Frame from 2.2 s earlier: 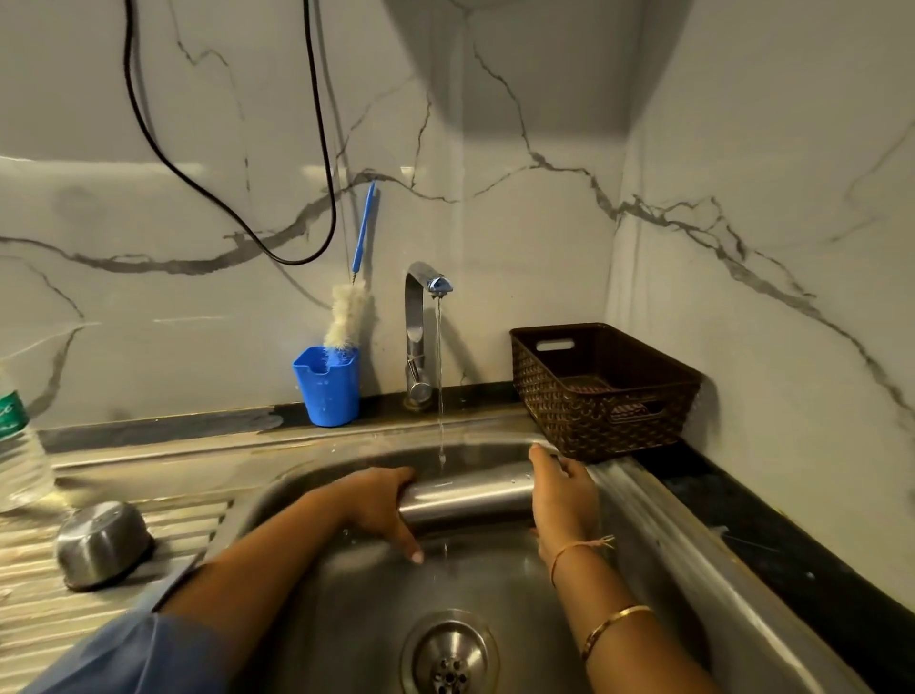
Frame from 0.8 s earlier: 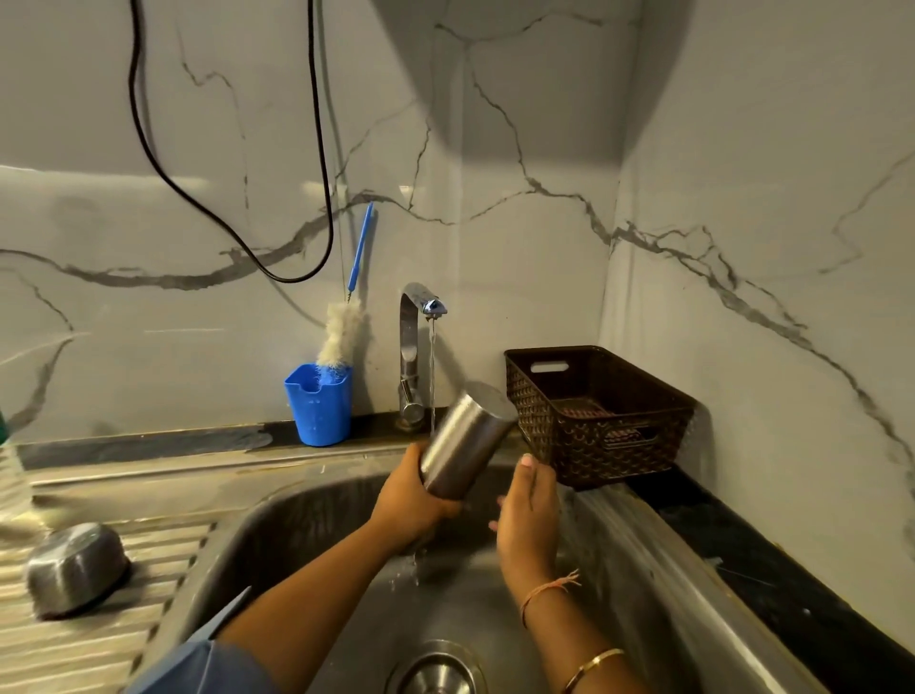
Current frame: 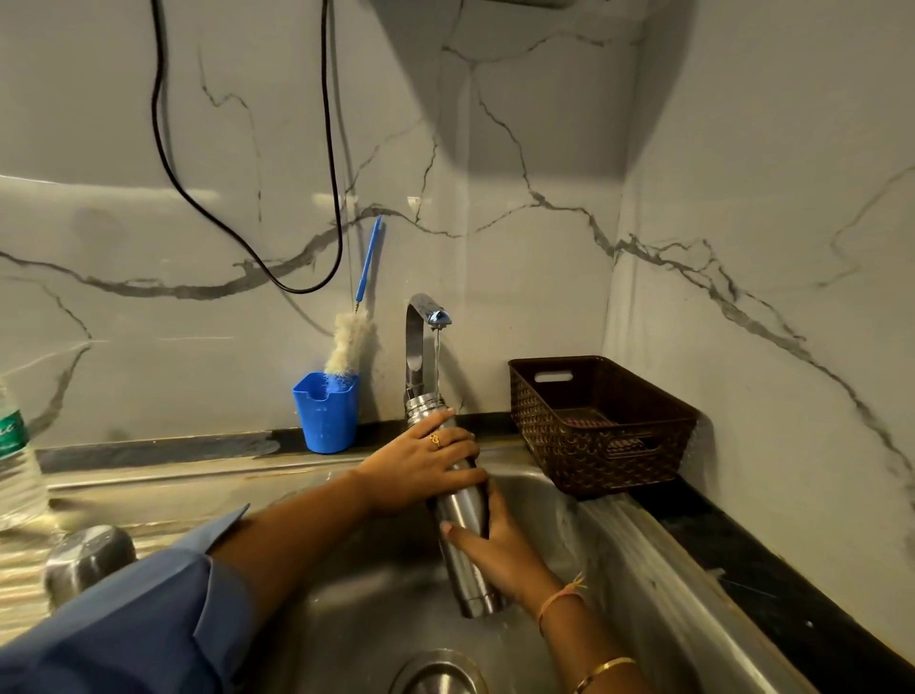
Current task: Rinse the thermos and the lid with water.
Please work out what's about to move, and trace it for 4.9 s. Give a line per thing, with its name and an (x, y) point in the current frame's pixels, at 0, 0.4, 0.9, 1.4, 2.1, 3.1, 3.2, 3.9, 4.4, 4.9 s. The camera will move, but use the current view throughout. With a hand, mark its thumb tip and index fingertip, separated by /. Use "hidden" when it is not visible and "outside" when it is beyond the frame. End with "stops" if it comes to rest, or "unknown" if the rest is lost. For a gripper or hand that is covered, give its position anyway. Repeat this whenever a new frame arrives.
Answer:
stainless steel thermos: (456, 508) (461, 517) (458, 506) (452, 515) (423, 489) (386, 541) (395, 540) (320, 457) (351, 523) (333, 539)
left hand: (419, 508)/(483, 476) (413, 471)/(444, 404) (393, 419)/(401, 409) (411, 396)/(425, 401) (457, 490)/(412, 445) (371, 503)/(387, 538) (373, 501)/(372, 535) (382, 516)/(324, 462) (384, 577)/(339, 506) (369, 595)/(322, 518)
right hand: (438, 516)/(471, 462) (437, 535)/(466, 499) (432, 530)/(468, 487) (427, 539)/(463, 495) (413, 546)/(441, 489) (402, 537)/(446, 492) (403, 532)/(452, 483) (412, 440)/(449, 436) (420, 484)/(427, 512) (407, 499)/(409, 519)

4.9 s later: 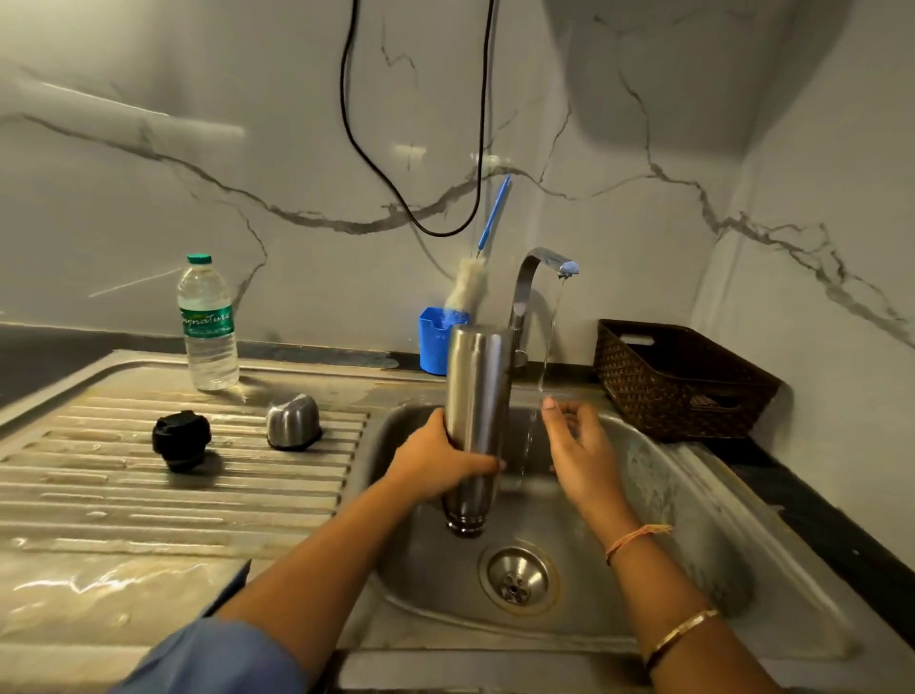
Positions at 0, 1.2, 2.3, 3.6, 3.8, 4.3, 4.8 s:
stainless steel thermos: (475, 425) (77, 357) (79, 356) (79, 356) (79, 356) hidden hidden
black thermos stopper: (182, 438) (182, 438) (182, 438) (281, 427) (437, 421) (557, 380) (551, 388)
left hand: (505, 465)/(461, 412) (112, 391)/(61, 363) (113, 413)/(38, 349) (301, 445)/(282, 396) (458, 430)/(443, 407) (552, 358)/(557, 372) (542, 364)/(556, 376)
right hand: (544, 400)/(541, 416) (434, 420)/(436, 427) (447, 414)/(444, 419) (544, 401)/(540, 414) (566, 406)/(563, 426) (572, 419)/(565, 436) (567, 421)/(565, 434)

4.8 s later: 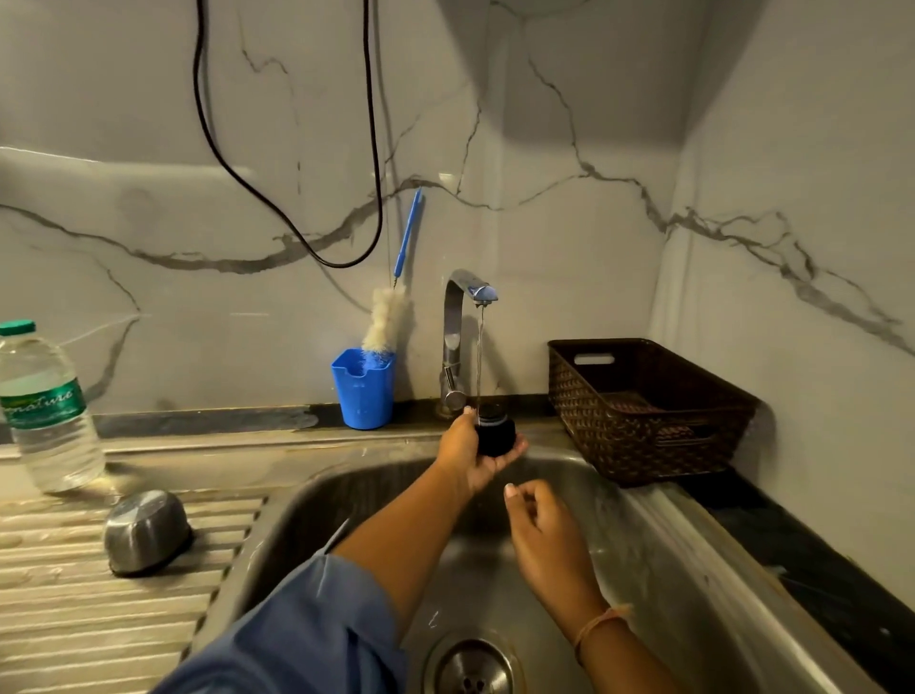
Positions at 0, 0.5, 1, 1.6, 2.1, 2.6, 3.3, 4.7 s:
black thermos stopper: (493, 434) (488, 441) (462, 447) (451, 429) (467, 411) (476, 418) (473, 424) (398, 472)
left hand: (477, 407)/(499, 418) (467, 424)/(499, 437) (453, 406)/(473, 425) (471, 447)/(464, 412) (480, 441)/(458, 386) (486, 433)/(472, 396) (491, 422)/(479, 401) (422, 484)/(405, 435)
right hand: (506, 483)/(506, 500) (508, 464)/(518, 456) (475, 407)/(472, 425) (451, 394)/(454, 407) (477, 386)/(462, 396) (483, 393)/(465, 405) (479, 404)/(457, 426) (438, 449)/(446, 483)

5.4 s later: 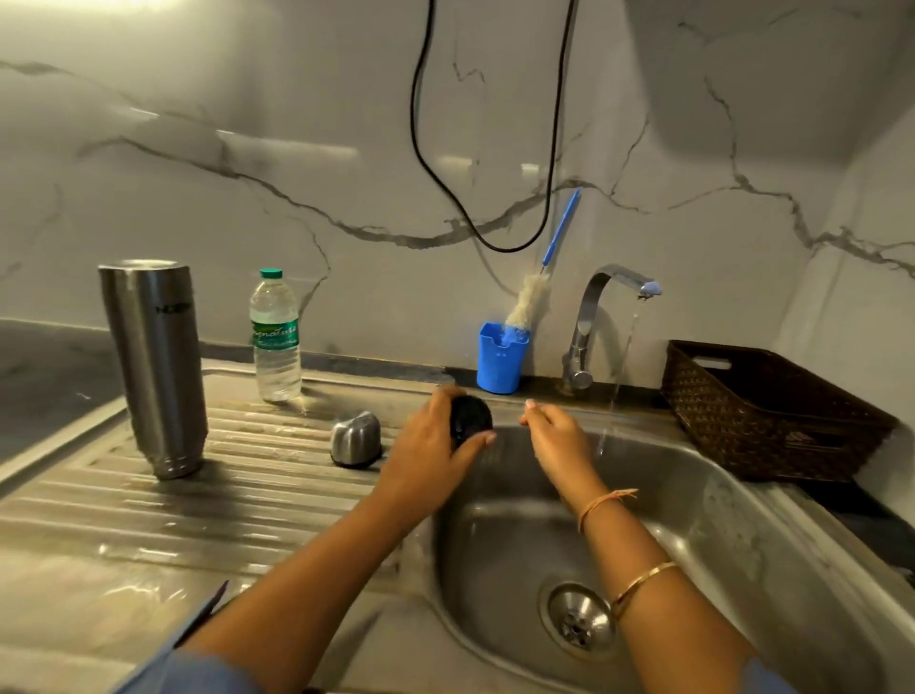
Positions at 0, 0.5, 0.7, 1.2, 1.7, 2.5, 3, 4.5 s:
black thermos stopper: (469, 419) (281, 446) (273, 443) (267, 449) (260, 456) stops
steel cup-shaped lid: (356, 439) (354, 438) (346, 436) (510, 407) (591, 406) (608, 394) stops
left hand: (495, 432)/(467, 392) (295, 448)/(275, 421) (281, 451)/(271, 420) (323, 431)/(310, 384) (576, 398)/(575, 394) (611, 380)/(627, 380) (602, 360)/(633, 389) (594, 371)/(609, 384)
right hand: (530, 399)/(518, 421) (344, 431)/(358, 400) (321, 445)/(329, 405) (498, 404)/(512, 383) (589, 385)/(603, 386) (616, 356)/(613, 378) (602, 366)/(601, 377) (630, 368)/(606, 374)

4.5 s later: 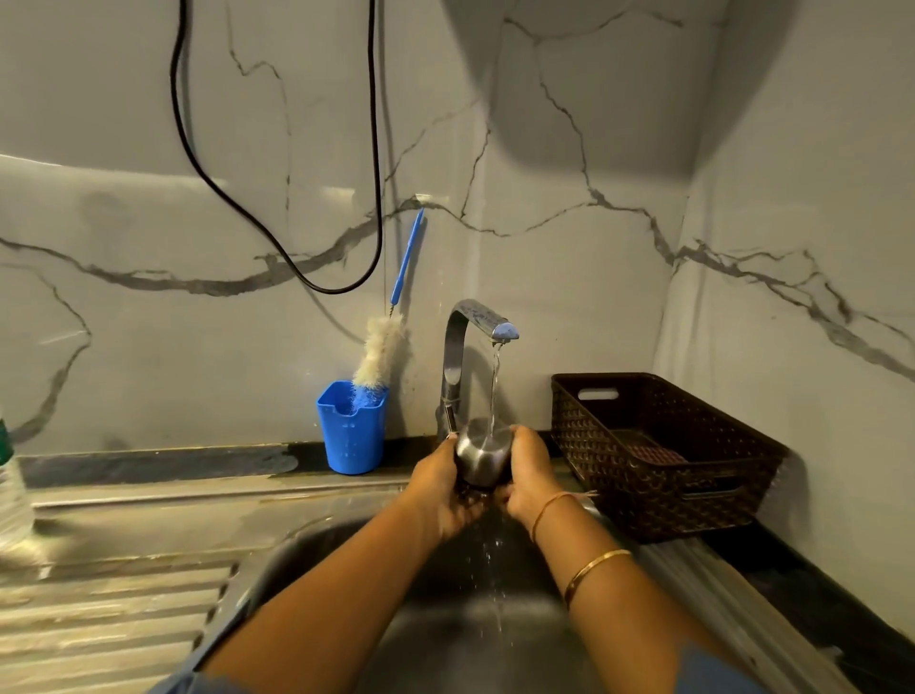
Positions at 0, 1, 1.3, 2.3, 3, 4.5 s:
steel cup-shaped lid: (483, 454) (494, 466) (485, 472) (501, 461) (473, 667) (28, 667)
left hand: (461, 435)/(483, 448) (454, 420)/(475, 437) (405, 437)/(408, 435) (455, 439)/(477, 445) (380, 675)/(393, 671) outside
right hand: (504, 425)/(477, 435) (470, 455)/(476, 445) (463, 484)/(477, 460) (475, 454)/(492, 428) (433, 626)/(454, 638) outside/(128, 541)

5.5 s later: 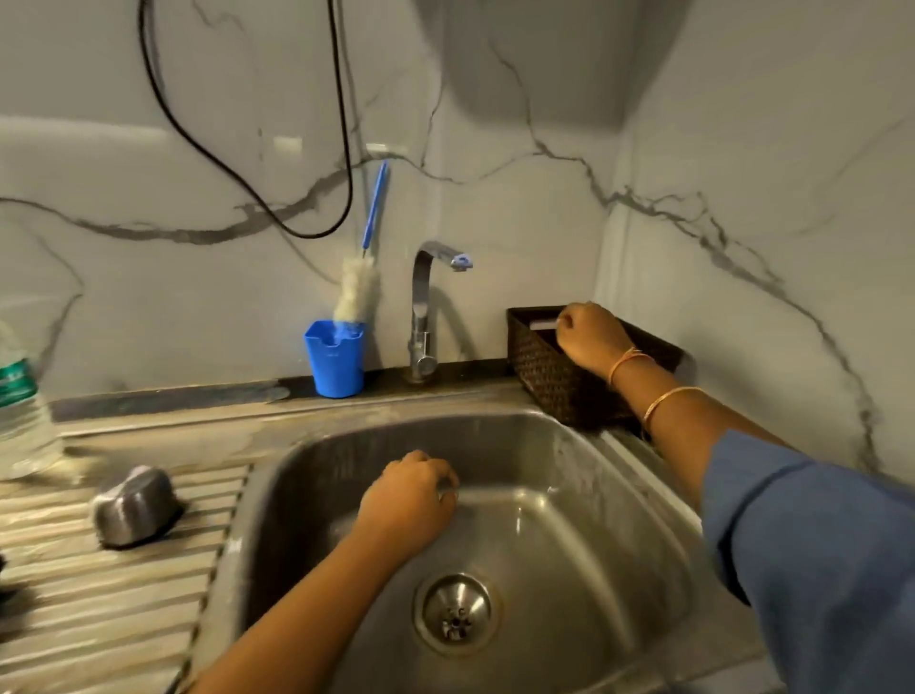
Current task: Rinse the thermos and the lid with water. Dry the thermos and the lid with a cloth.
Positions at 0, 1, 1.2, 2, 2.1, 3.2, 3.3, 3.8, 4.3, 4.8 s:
stainless steel thermos: outside outside outside outside outside outside outside outside outside (316, 434)
red checkered cloth: hidden hidden hidden (487, 351) (454, 382) (290, 496) (280, 493) (269, 514) (335, 506) (443, 459)
left hand: (456, 488)/(461, 476) (568, 370)/(560, 336) (561, 380)/(558, 339) (452, 355)/(476, 393) (431, 376)/(451, 395) outside outside outside (60, 517)/outside (392, 410)/(380, 434)
right hand: (561, 319)/(560, 326) (562, 359)/(579, 357) (565, 356)/(577, 356) (510, 339)/(501, 333) (475, 366)/(465, 361) (296, 469)/(304, 456) (288, 466)/(297, 451) (289, 474)/(290, 467) (335, 471)/(332, 453) (449, 515)/(427, 436)

